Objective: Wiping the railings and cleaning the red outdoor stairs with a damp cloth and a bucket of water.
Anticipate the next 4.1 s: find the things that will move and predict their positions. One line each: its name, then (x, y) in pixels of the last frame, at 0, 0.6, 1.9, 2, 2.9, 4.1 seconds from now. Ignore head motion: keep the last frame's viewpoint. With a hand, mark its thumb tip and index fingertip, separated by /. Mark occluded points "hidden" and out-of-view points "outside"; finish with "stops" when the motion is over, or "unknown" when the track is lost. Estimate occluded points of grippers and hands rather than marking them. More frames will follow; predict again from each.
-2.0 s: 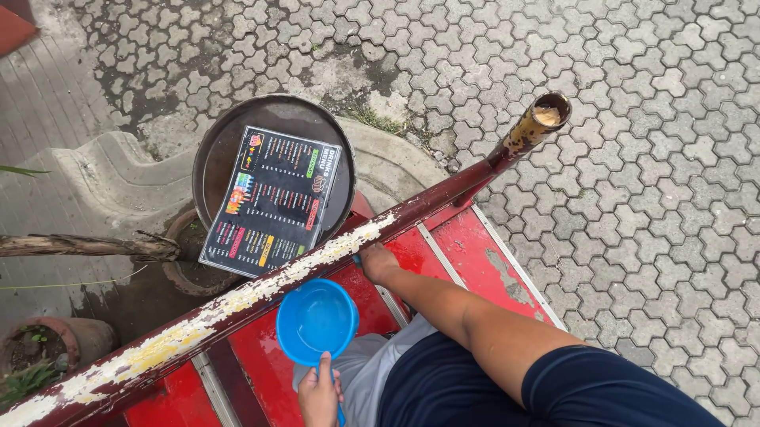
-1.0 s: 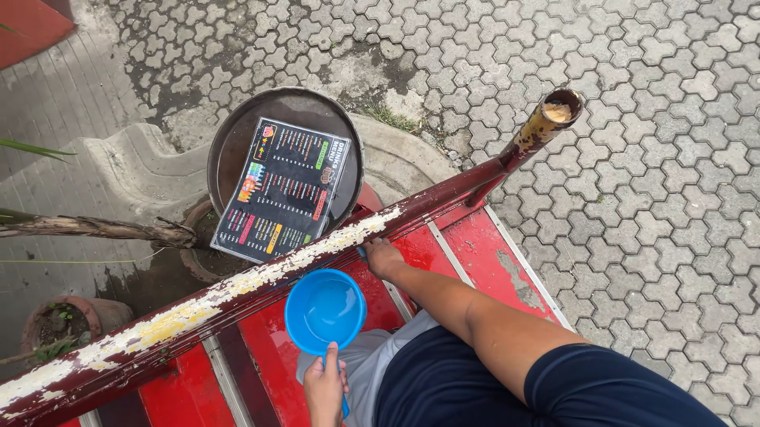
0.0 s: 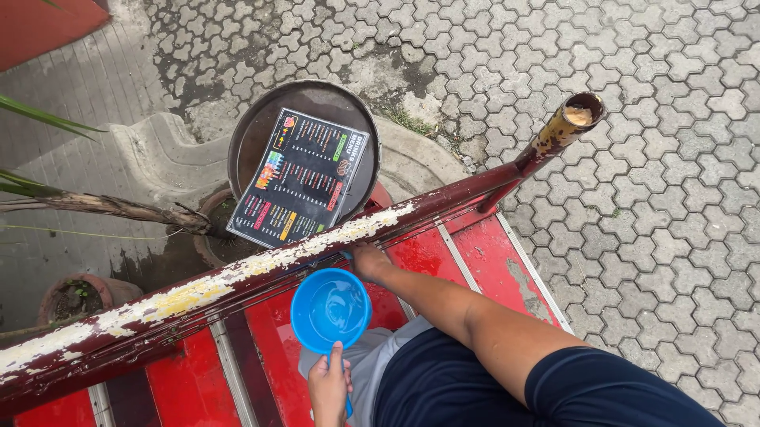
blue plastic water dipper: (331, 312) (331, 308) (324, 312) (322, 314) (315, 327) (361, 288)
light blue cleaning cloth: (348, 255) (360, 248) (362, 250) (361, 250) (349, 268) (357, 277)
left hand: (336, 342)/(346, 364) (336, 338)/(348, 361) (329, 343)/(339, 365) (327, 345)/(337, 368) (327, 357)/(338, 376) (366, 320)/(372, 343)
right hand: (351, 260)/(348, 248) (368, 257)/(359, 239) (363, 253)/(362, 239) (360, 255)/(364, 242) (349, 264)/(344, 258) (358, 309)/(352, 291)

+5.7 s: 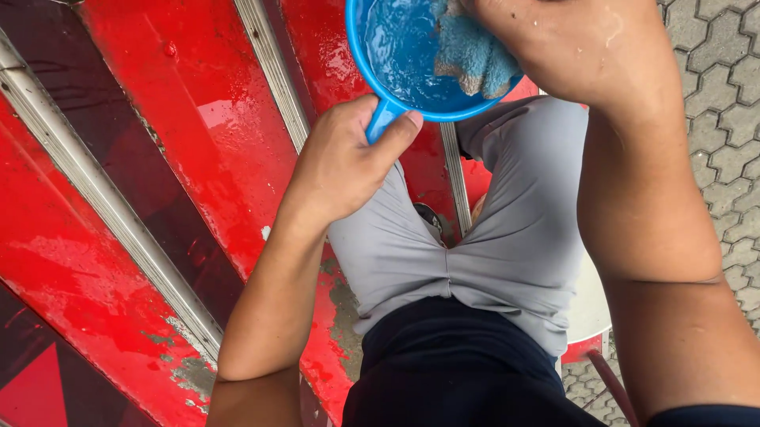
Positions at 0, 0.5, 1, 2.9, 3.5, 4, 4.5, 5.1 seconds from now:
blue plastic water dipper: (430, 42) (445, 40) hidden outside outside outside outside outside
left hand: (417, 114)/(406, 124) (428, 62)/(404, 87) unknown

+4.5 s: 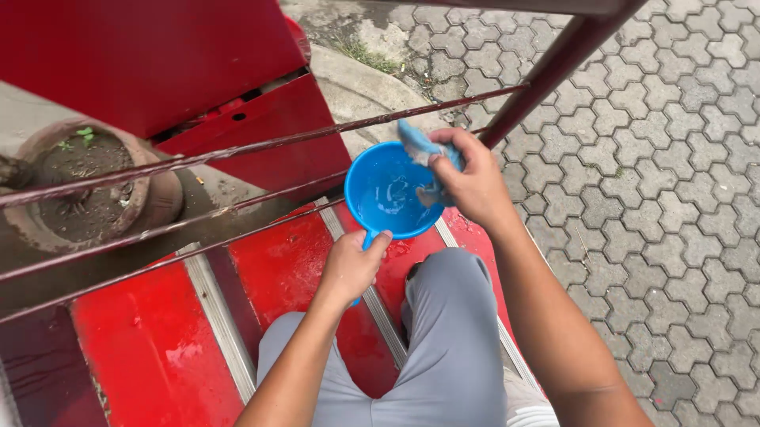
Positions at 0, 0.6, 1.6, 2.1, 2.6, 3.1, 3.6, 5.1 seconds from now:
blue plastic water dipper: (394, 192) (344, 229) outside outside outside outside outside outside
light blue cleaning cloth: (429, 158) (333, 241) hidden hidden outside outside outside outside
left hand: (388, 231)/(381, 255) (357, 293)/(350, 307) unknown
right hand: (436, 159)/(432, 143) (331, 246)/(321, 222) unknown

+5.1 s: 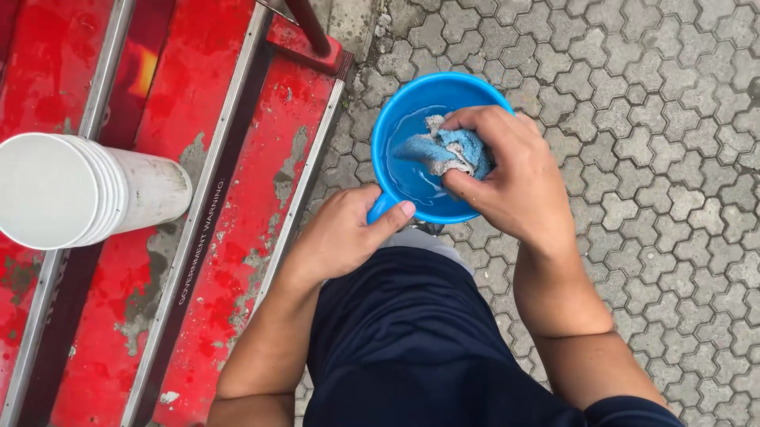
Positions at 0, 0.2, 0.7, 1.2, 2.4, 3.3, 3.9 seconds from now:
blue plastic water dipper: (442, 149) (367, 186) (249, 216) (264, 211) (169, 73) outside outside
light blue cleaning cloth: (446, 151) (361, 185) (232, 213) (249, 200) (164, 83) outside outside
left hand: (411, 206)/(391, 221) (340, 237)/(331, 246) (224, 271)/(229, 271) (242, 264)/(251, 261) (158, 111)/(174, 137) (154, 22)/(167, 64) (149, 7)/(161, 28)
right hand: (452, 168)/(455, 125) (370, 205)/(365, 165) (238, 236)/(235, 196) (256, 220)/(252, 179) (176, 97)/(161, 67) outside outside

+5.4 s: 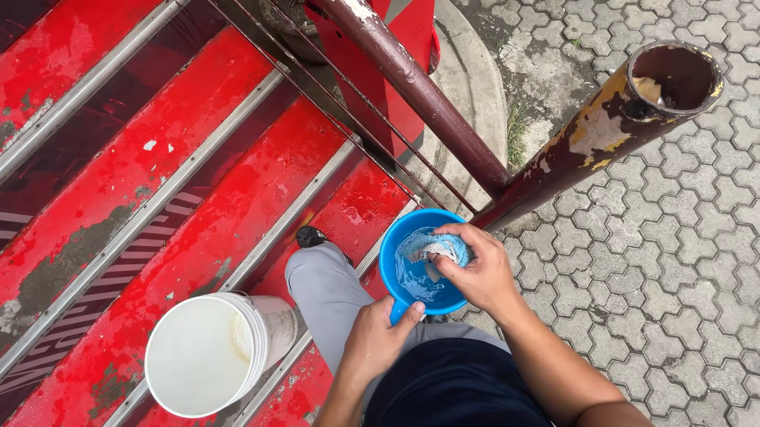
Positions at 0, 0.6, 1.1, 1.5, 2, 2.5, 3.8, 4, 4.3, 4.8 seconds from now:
left hand: (422, 304)/(412, 312) (427, 304)/(415, 312) (431, 309)/(418, 317) (427, 314)/(411, 328) (430, 315)/(415, 329) stops

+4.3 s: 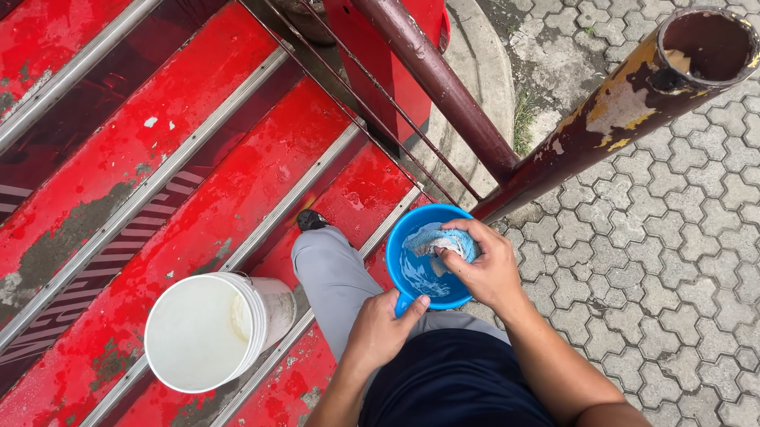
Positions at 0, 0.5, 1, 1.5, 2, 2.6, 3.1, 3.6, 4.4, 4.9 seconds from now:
blue plastic water dipper: (438, 259) (440, 258) (440, 254) (440, 256) (442, 258) (413, 230) (413, 198) (397, 201) (387, 204) (361, 185)
light blue cleaning cloth: (445, 244) (447, 243) (448, 240) (447, 242) (450, 244) (431, 242) (402, 215) (417, 206) (458, 219) (424, 186)
left hand: (428, 298)/(415, 310) (429, 297)/(417, 309) (430, 295)/(421, 301) (431, 297)/(420, 305) (433, 300)/(421, 306) (409, 273)/(399, 282) (397, 220)/(391, 235) (378, 218)/(367, 228) (370, 215)/(365, 224) (350, 201)/(348, 212)
right hand: (443, 252)/(446, 229) (444, 251)/(447, 228) (445, 247)/(449, 225) (446, 250)/(450, 228) (447, 252)/(452, 229) (425, 251)/(429, 226) (401, 223)/(403, 204) (417, 217)/(417, 202) (460, 203)/(464, 203) (424, 192)/(429, 182)

